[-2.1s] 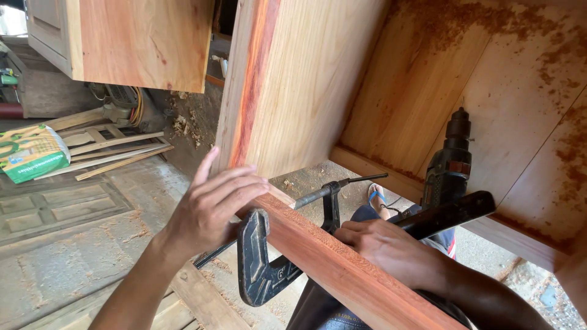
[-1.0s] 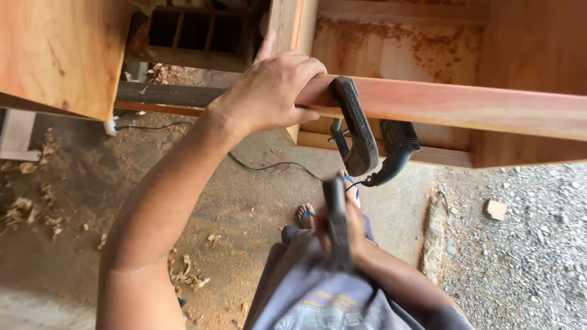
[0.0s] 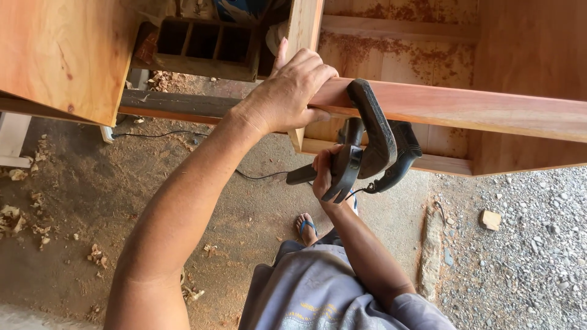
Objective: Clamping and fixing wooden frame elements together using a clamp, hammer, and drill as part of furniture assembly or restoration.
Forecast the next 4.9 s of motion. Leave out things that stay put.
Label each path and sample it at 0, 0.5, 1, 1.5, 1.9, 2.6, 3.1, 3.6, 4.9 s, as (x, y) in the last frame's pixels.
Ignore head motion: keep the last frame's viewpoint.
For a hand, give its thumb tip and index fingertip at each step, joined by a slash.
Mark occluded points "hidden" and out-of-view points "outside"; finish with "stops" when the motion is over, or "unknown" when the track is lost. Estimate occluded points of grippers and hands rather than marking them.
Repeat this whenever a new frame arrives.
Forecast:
claw hammer with black handle: (338, 169) (338, 172) (401, 226) (425, 147) (407, 106) (381, 225) (330, 179) (331, 175) (423, 110)
left hand: (326, 120)/(333, 76) (329, 122)/(335, 76) (324, 119)/(333, 60) (391, 57)/(403, 20) (355, 68)/(360, 46) (329, 114)/(331, 71) (315, 125)/(325, 83) (313, 123)/(323, 83) (375, 77)/(350, 51)
right hand: (325, 152)/(326, 152) (321, 160)/(327, 160) (382, 229)/(381, 216) (421, 161)/(416, 155) (416, 116)/(406, 97) (363, 227)/(369, 225) (311, 162)/(313, 164) (316, 156)/(317, 158) (410, 117)/(415, 112)

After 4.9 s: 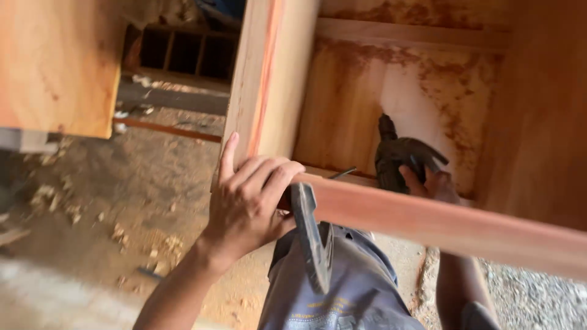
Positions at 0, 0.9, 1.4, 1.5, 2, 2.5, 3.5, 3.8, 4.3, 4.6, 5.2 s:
claw hammer with black handle: (417, 163) (338, 111) (320, 110) (316, 113) (319, 110) (354, 117) (385, 198) (379, 203) (379, 193) (378, 192) (378, 207)
left hand: (317, 199)/(291, 160) (269, 194)/(285, 122) (260, 204)/(267, 127) (261, 206)/(263, 125) (261, 203)/(263, 123) (272, 190)/(298, 133) (280, 197)/(290, 135) (278, 205)/(286, 137) (278, 188)/(300, 131) (326, 196)/(342, 134) (323, 180)/(346, 138)
right hand: (400, 171)/(408, 161) (326, 117)/(317, 121) (303, 118)/(294, 110) (304, 117)/(294, 109) (306, 120)/(295, 113) (341, 132)/(341, 127) (365, 198)/(362, 179) (374, 187)/(356, 190) (364, 191)/(368, 176) (368, 182)/(362, 187) (376, 197)/(352, 198)

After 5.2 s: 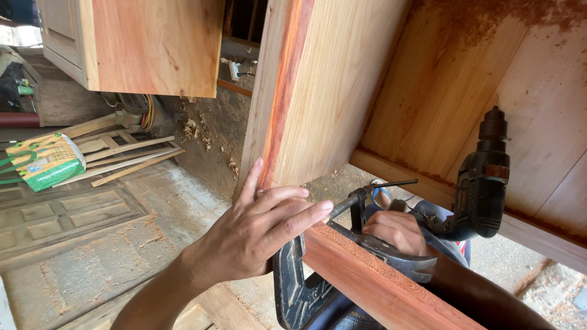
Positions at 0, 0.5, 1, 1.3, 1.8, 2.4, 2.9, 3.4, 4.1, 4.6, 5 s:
claw hammer with black handle: (390, 255) (404, 231) (403, 195) (375, 165) (337, 159) (337, 160) (353, 159) (359, 156) (372, 169) (434, 184) (511, 213)
left hand: (301, 234)/(324, 204) (269, 237)/(287, 173) (271, 238)/(279, 176) (272, 235)/(285, 175) (271, 238)/(279, 174) (272, 237)/(277, 176) (271, 231)/(274, 169) (268, 213)/(286, 178) (267, 212)/(284, 188) (274, 211)/(286, 188) (255, 228)/(221, 212)
right hand: (384, 246)/(370, 231) (397, 222)/(392, 218) (377, 200)/(386, 184) (346, 168)/(342, 149) (314, 170)/(314, 157) (315, 171)/(312, 155) (326, 164)/(331, 152) (333, 159)/(341, 147) (347, 171)/(347, 153) (397, 166)/(401, 139) (489, 187)/(502, 182)

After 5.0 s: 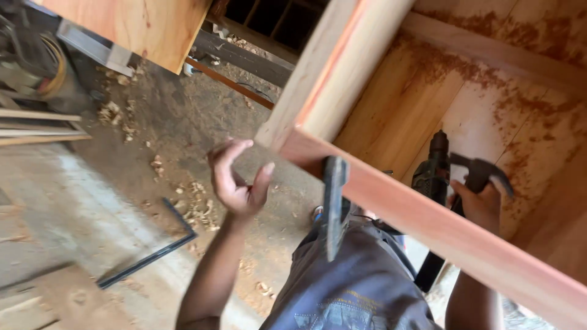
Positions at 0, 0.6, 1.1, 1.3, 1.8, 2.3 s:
claw hammer with black handle: (463, 202) (356, 249) (346, 244) (344, 244) (338, 245) (445, 247)
left hand: (282, 170)/(255, 143) (292, 174)/(269, 129) (277, 167)/(262, 134) (270, 172)/(256, 134) (269, 174)/(257, 134) (303, 191)/(302, 173)
right hand: (450, 181)/(457, 178) (372, 225)/(367, 224) (364, 219)/(364, 211) (365, 219)/(361, 208) (358, 221)/(352, 216) (465, 191)/(467, 188)

